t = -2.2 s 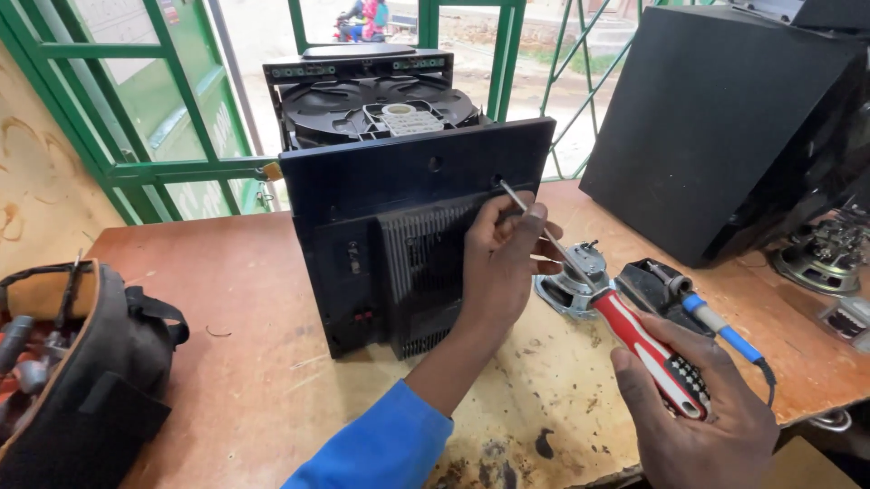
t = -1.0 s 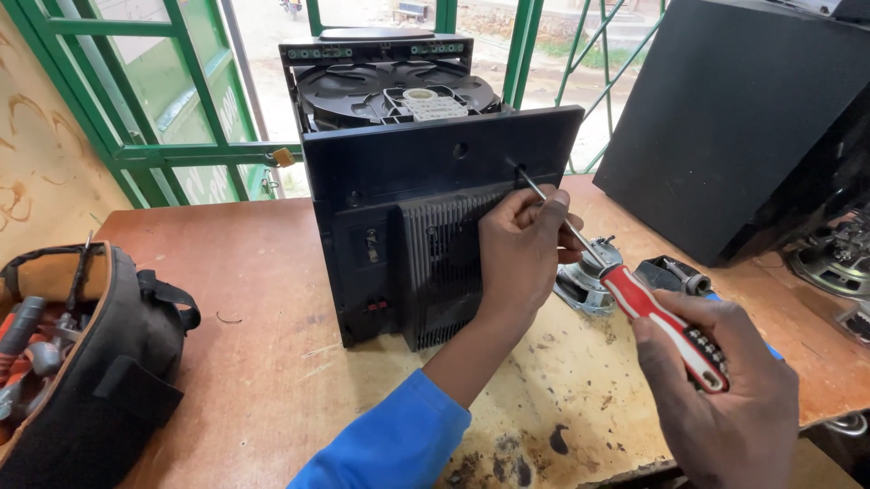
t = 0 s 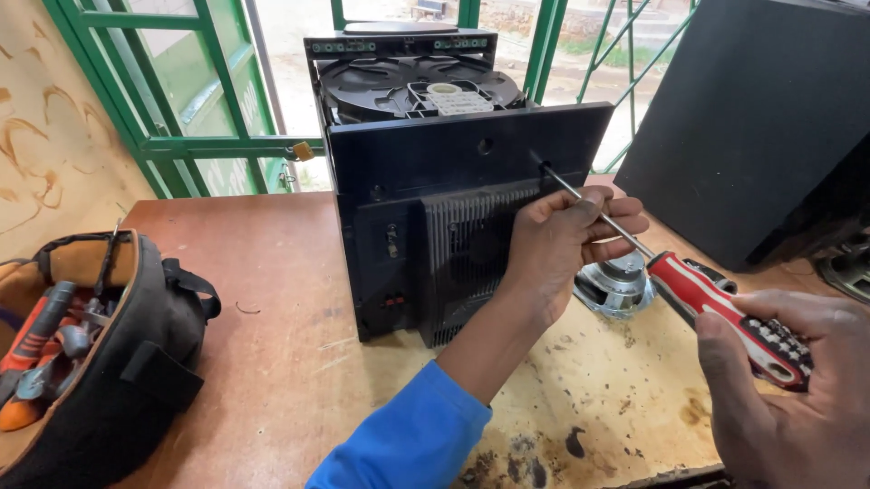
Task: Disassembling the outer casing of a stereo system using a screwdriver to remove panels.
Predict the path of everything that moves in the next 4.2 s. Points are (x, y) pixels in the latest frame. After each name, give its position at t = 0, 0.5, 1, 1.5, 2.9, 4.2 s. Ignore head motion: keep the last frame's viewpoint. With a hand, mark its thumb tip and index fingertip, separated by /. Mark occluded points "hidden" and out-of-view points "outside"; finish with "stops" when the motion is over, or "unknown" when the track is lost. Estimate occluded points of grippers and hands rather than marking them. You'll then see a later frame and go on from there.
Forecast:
right hand: (711, 319)/(752, 298) (727, 325)/(760, 300) (696, 323)/(713, 336) (712, 340)/(751, 308) (706, 331)/(746, 310) (749, 323)/(766, 308)

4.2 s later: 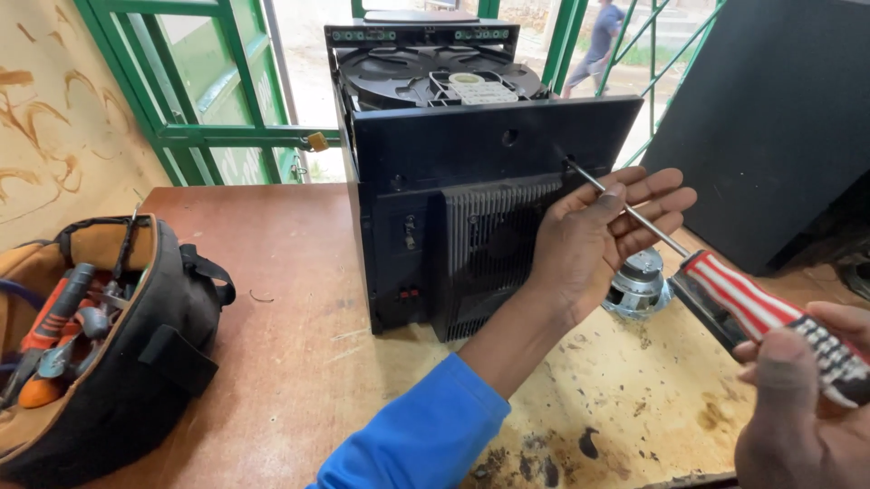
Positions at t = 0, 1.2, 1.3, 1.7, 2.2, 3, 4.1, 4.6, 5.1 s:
screwdriver with stars-and-stripes handle: (710, 274) (706, 282) (710, 282) (703, 290) (693, 295) (689, 295) (698, 294) (709, 287) (714, 289)
left hand: (629, 182)/(648, 179) (633, 184)/(647, 193) (631, 185)/(646, 185) (634, 189)/(643, 199) (632, 189)/(642, 194) (633, 187)/(642, 179) (632, 185)/(640, 202) (635, 189)/(645, 203) (638, 194)/(638, 185)
right hand: (786, 326)/(803, 311) (740, 351)/(827, 328) (766, 345)/(824, 320) (723, 351)/(810, 321) (699, 346)/(791, 328) (706, 333)/(753, 333) (716, 341)/(772, 328) (736, 340)/(796, 327) (751, 345)/(802, 334)

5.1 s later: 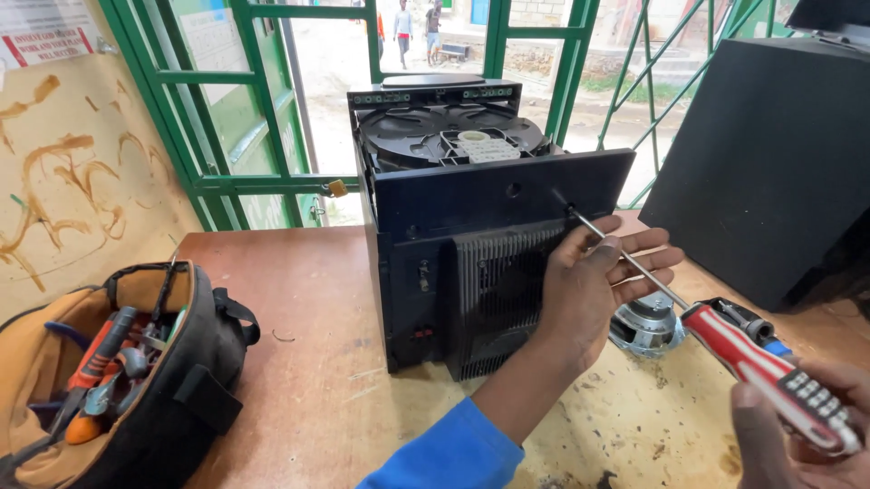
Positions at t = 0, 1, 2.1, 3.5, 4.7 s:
screwdriver with stars-and-stripes handle: (707, 323) (702, 327) (712, 321) (757, 373) (749, 389)
left hand: (626, 236)/(627, 227) (629, 248)/(575, 209) (629, 240)/(581, 207) (656, 261)/(627, 243) (637, 289)/(640, 259)
right hand: (745, 378)/(793, 366) (742, 373)/(813, 360) (749, 384)/(822, 366) (817, 432)/(854, 431) (810, 469)/(838, 417)

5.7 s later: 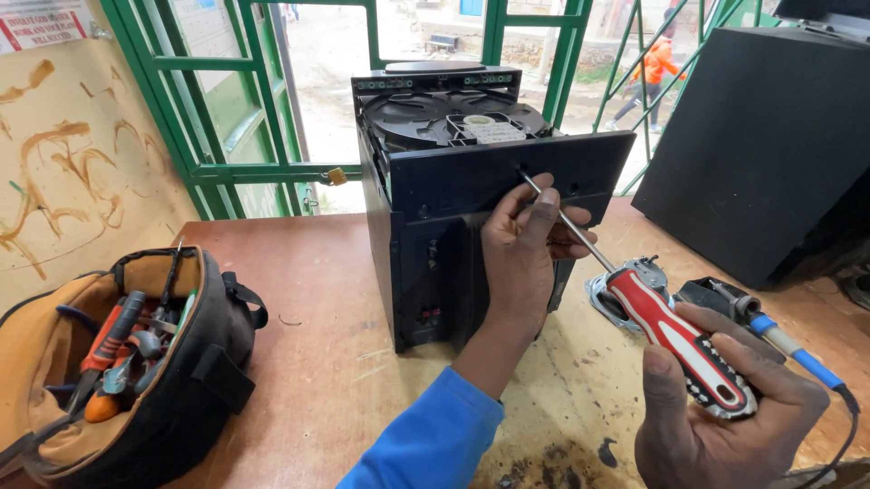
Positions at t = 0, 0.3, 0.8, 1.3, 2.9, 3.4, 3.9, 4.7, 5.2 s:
screwdriver with stars-and-stripes handle: (629, 289) (628, 290) (627, 282) (617, 271) (652, 266) (631, 266) (630, 261) (634, 259) (641, 256)
left hand: (551, 192)/(550, 176) (550, 191)/(549, 175) (548, 187)/(548, 172) (552, 179)/(566, 199) (566, 182)/(571, 174) (551, 178)/(572, 182) (542, 176)/(560, 177) (547, 171)/(565, 179) (543, 177)/(567, 170)
right hand: (656, 352)/(734, 350) (647, 354)/(727, 350) (683, 331)/(694, 321) (656, 358)/(635, 338) (744, 303)/(728, 303) (670, 336)/(712, 308) (709, 332)/(678, 339) (696, 340)/(675, 352) (684, 316)/(675, 325)

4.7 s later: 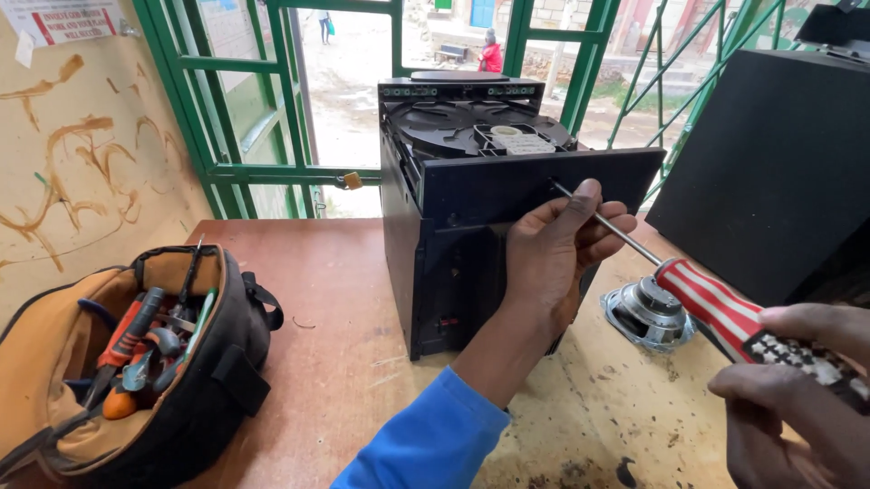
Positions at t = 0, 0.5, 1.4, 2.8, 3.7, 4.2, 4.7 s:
screwdriver with stars-and-stripes handle: (684, 281) (693, 279) (684, 293) (684, 289) (676, 305) (679, 305) (661, 310)
right hand: (751, 368)/(730, 380) (739, 343)/(730, 352) (726, 371)/(769, 331) (716, 345)/(780, 329) (708, 349)/(766, 337) (707, 349)/(765, 338) (704, 366)/(750, 337)

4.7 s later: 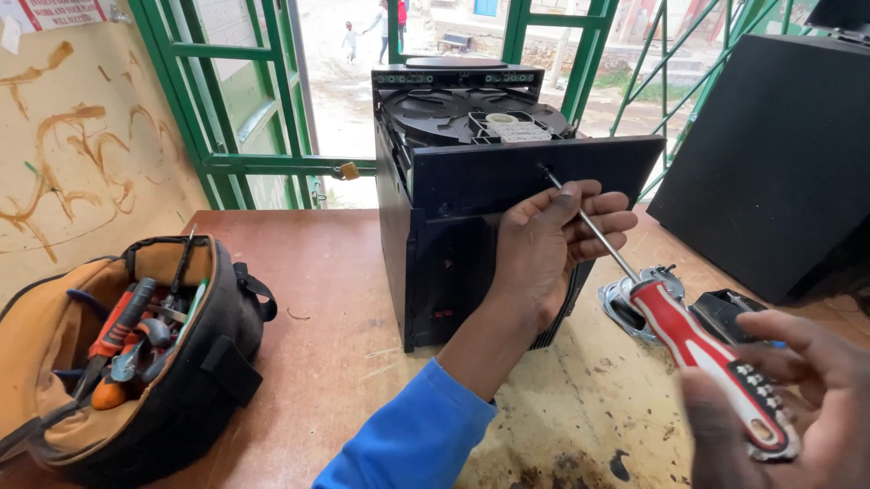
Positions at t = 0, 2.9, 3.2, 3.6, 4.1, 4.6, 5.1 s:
screwdriver with stars-and-stripes handle: (654, 302) hidden (614, 366) (532, 341) (515, 348) (510, 353) (497, 355)
left hand: (577, 181)/(598, 188) (670, 292)/(668, 282) (507, 220)/(534, 223) (450, 219)/(479, 235) stops

